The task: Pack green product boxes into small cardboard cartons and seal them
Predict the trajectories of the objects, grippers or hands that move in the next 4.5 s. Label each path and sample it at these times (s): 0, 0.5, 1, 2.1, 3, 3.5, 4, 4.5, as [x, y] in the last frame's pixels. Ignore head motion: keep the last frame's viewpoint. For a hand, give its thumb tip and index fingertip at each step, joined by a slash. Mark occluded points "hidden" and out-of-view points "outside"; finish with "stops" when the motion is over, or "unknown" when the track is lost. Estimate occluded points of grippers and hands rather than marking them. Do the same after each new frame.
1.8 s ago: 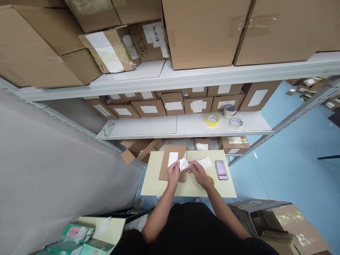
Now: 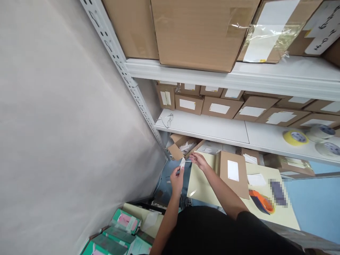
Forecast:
brown cardboard carton: [232, 174] [232, 174] [232, 174] [232, 174] [232, 174] [232, 174] [232, 174] [215, 163]
white adhesive label: [182, 164] [230, 170] [243, 178] [240, 176] [241, 183] [242, 183] [239, 181] [211, 168]
left hand: [183, 167]/[183, 167] [228, 179]/[224, 163] [241, 180]/[230, 170] [237, 179]/[232, 171] [238, 185]/[236, 180] [241, 186]/[243, 180] [239, 184]/[240, 176] [212, 172]/[209, 165]
right hand: [193, 153]/[194, 155] [233, 174]/[232, 177] [249, 184]/[246, 187] [247, 183]/[248, 181] [246, 190]/[250, 188] [245, 188]/[250, 191] [243, 186]/[239, 183] unknown

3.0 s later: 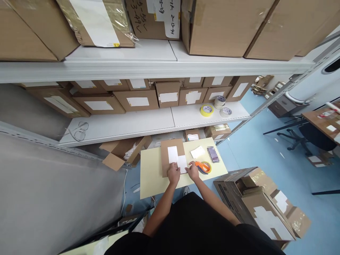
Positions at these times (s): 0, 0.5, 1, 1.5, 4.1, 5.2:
brown cardboard carton: [173, 157] [173, 157] [173, 157] [160, 157] [234, 185] [202, 195]
white adhesive label: [182, 164] [182, 164] [178, 164] [152, 164] hidden hidden
left hand: [178, 168]/[177, 165] [181, 167]/[182, 161] [178, 167]/[178, 160] [153, 168]/[151, 162] [264, 187]/[257, 180] [209, 171]/[207, 166]
right hand: [187, 168]/[189, 165] [186, 167]/[190, 167] [181, 168]/[180, 166] unknown

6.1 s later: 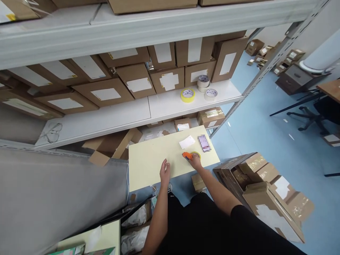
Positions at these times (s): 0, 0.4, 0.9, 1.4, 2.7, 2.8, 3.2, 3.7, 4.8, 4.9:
orange and blue tape dispenser: [191, 156] [191, 157] [170, 160] [156, 162] [167, 149] [165, 149] [158, 141] [165, 109] [173, 106] [173, 106]
left hand: [168, 162]/[166, 159] [165, 165]/[164, 161] [152, 156]/[155, 153] [130, 167]/[136, 167] [131, 146]/[139, 146] [129, 144]/[137, 144] [115, 142]/[124, 137] [117, 150]/[107, 139] [95, 174]/[101, 173] [94, 180]/[100, 178]

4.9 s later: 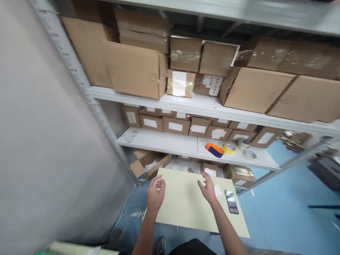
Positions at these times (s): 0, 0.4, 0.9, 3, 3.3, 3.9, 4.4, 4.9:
green product box: hidden outside outside outside outside [152, 204] [186, 178] [186, 172]
left hand: [163, 181]/[164, 181] [147, 234]/[148, 223] outside outside outside [150, 219]/[144, 205] [184, 189]/[178, 176] [185, 182]/[181, 170]
right hand: [199, 180]/[200, 172] [179, 197]/[176, 187] outside unknown

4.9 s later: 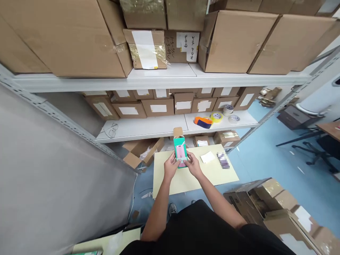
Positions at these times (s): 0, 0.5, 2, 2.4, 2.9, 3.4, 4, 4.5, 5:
green product box: [181, 151] [180, 153] [185, 163] [184, 163] [185, 165] stops
white tumbler bottle: hidden hidden [186, 162] [184, 162] [185, 165] [184, 164] [188, 154] [191, 155] [197, 146]
left hand: [182, 160]/[175, 150] [179, 158]/[177, 152] [183, 156]/[179, 150] [184, 162]/[186, 158] [183, 170]/[186, 158] [183, 169]/[185, 159] [184, 171]/[184, 159] [193, 158]/[185, 149] [199, 145]/[190, 137]
right hand: [184, 161]/[185, 151] [183, 163]/[185, 153] [186, 167]/[187, 160] [187, 164]/[187, 159] [188, 166]/[187, 162] [183, 169]/[185, 163] [190, 148]/[195, 145] [190, 146]/[195, 145] [198, 161]/[200, 141]

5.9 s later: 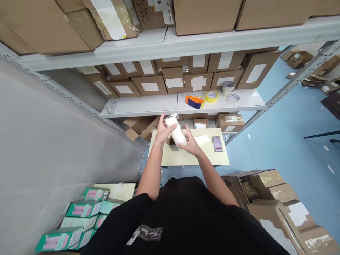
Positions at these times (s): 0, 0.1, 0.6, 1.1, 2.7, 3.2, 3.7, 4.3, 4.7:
white tumbler bottle: [176, 131] [177, 129] [170, 130] [164, 132] [171, 144] [173, 141] hidden hidden hidden
left hand: [177, 124]/[164, 112] [176, 125]/[165, 114] [160, 119]/[157, 110] [158, 121]/[160, 115] [173, 146]/[171, 141] [170, 141]/[171, 138] [169, 145]/[171, 141] [170, 143]/[172, 142] [165, 141]/[166, 137]
right hand: [176, 144]/[186, 124] [176, 144]/[187, 124] [167, 138]/[180, 120] [160, 139]/[171, 123] [175, 143]/[177, 145] [176, 144]/[176, 142] [174, 147]/[176, 143] [172, 141]/[175, 140] [166, 139]/[169, 139]

